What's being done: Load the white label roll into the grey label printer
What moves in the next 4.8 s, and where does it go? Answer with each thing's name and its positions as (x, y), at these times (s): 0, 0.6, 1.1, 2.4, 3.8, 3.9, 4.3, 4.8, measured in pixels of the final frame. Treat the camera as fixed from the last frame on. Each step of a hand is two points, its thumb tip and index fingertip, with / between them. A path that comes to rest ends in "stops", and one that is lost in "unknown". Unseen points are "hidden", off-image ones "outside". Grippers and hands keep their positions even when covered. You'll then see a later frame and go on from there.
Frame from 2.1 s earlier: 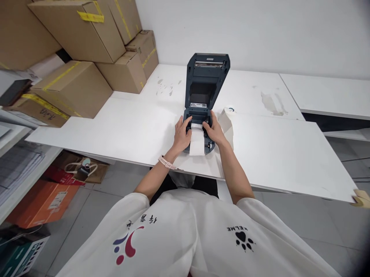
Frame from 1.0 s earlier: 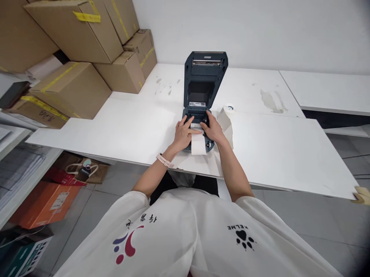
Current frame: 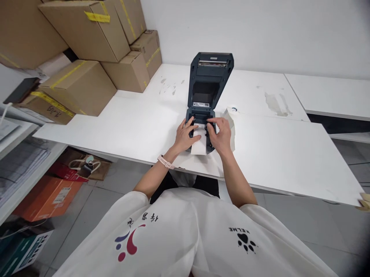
left hand: (199, 136)/(199, 128) (198, 137)/(196, 124) (199, 136)/(193, 119) (198, 138)/(194, 119) (196, 131)/(197, 131) (197, 135)/(198, 132) (193, 127)/(201, 126) (195, 122)/(206, 122)
right hand: (209, 124)/(207, 119) (202, 126)/(193, 127) (198, 127)/(191, 130) (198, 121)/(188, 130) (207, 132)/(206, 125) (207, 132)/(206, 125) (196, 145)/(191, 138) (196, 146)/(191, 139)

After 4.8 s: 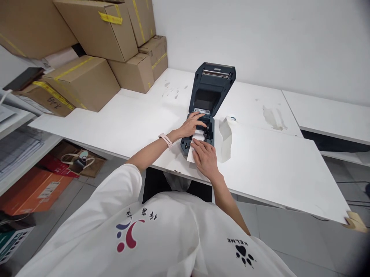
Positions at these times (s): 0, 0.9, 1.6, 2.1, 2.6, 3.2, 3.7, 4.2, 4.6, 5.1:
grey label printer with hinged lid: (204, 110) (204, 110) (204, 110) (204, 111) (200, 133) (200, 133) (200, 133) (201, 132) (203, 115) (204, 112)
left hand: (194, 128)/(205, 129) (195, 127)/(208, 125) (199, 127)/(203, 120) (192, 151)/(178, 132) unknown
right hand: (194, 151)/(189, 144) (191, 154)/(187, 146) (191, 156)/(188, 147) (248, 67)/(229, 68) (209, 142)/(218, 130) (207, 142)/(217, 133) (202, 136)/(217, 124) (222, 140)/(222, 128) (224, 98)/(231, 89) (200, 135)/(192, 132)

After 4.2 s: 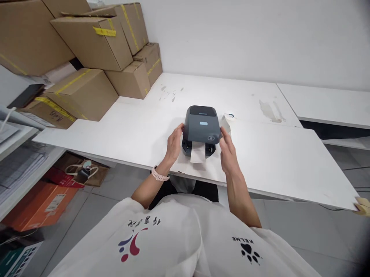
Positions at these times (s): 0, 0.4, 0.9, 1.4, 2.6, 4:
grey label printer with hinged lid: (201, 131) (201, 114) stops
small narrow white label roll: (198, 145) (198, 145) (197, 133) (253, 149) (239, 139) (239, 139)
large wide white label roll: (230, 118) (230, 118) (230, 118) (230, 118) (211, 114) (197, 128)
left hand: (179, 128)/(184, 123) (191, 130)/(185, 119) (187, 132)/(188, 120) stops
right hand: (222, 136)/(221, 125) (220, 96)/(226, 86) (200, 134)/(192, 132) (250, 153)/(246, 147) (208, 128)/(204, 118) (188, 155)/(186, 143)

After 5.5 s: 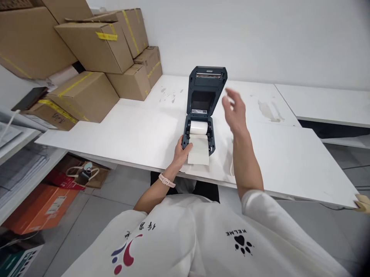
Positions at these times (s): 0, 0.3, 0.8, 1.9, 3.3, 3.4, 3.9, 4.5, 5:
grey label printer with hinged lid: (201, 112) (202, 114) (200, 132) (202, 112) stops
large wide white label roll: (199, 128) (199, 128) (199, 128) (199, 128) (199, 128) (199, 128) (205, 124) (227, 114) (224, 116)
left hand: (193, 142)/(185, 134) (189, 142)/(183, 135) (194, 138)/(184, 131) (198, 157)/(192, 165) (188, 132)/(187, 130) stops
right hand: (223, 98)/(222, 89) (236, 71)/(220, 71) (210, 138)/(217, 127) unknown

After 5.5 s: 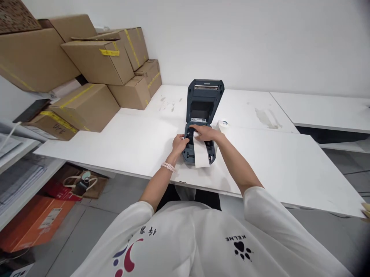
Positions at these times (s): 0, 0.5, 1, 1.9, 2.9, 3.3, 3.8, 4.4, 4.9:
grey label printer with hinged lid: (201, 121) (201, 121) (201, 121) (201, 121) (200, 140) stops
small narrow white label roll: (198, 135) (196, 142) (195, 141) (198, 142) hidden hidden hidden hidden (197, 141)
right hand: (197, 137)/(190, 127) (194, 159)/(190, 152) (192, 161)/(188, 152) (195, 168)/(190, 158) (208, 150)/(202, 143) (208, 151)/(204, 142) (208, 151)/(204, 144) (201, 150)/(200, 146) (217, 130)/(225, 109)

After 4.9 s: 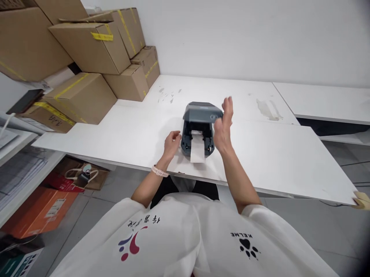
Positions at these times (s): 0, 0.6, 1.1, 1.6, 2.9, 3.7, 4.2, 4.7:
grey label printer with hinged lid: (199, 129) (200, 112) (200, 112) (200, 112) (200, 112) (200, 112) (200, 112) (199, 130)
small narrow white label roll: (197, 134) (197, 134) (215, 139) (233, 139) stops
large wide white label roll: (223, 116) (223, 116) (223, 116) (223, 116) (196, 127) (197, 128) (198, 128) hidden
left hand: (181, 136)/(181, 133) (191, 132)/(185, 117) (189, 133)/(182, 119) (188, 133)/(181, 119) (190, 132)/(181, 119) (188, 132)/(180, 119) (195, 144)/(190, 131) (182, 135)/(177, 132)
right hand: (216, 120)/(224, 98) (199, 117)/(195, 118) (212, 142)/(207, 136) (234, 137)/(235, 129) (193, 139)/(190, 129) (191, 152)/(188, 143) (227, 72)/(217, 65) (211, 138)/(204, 133)

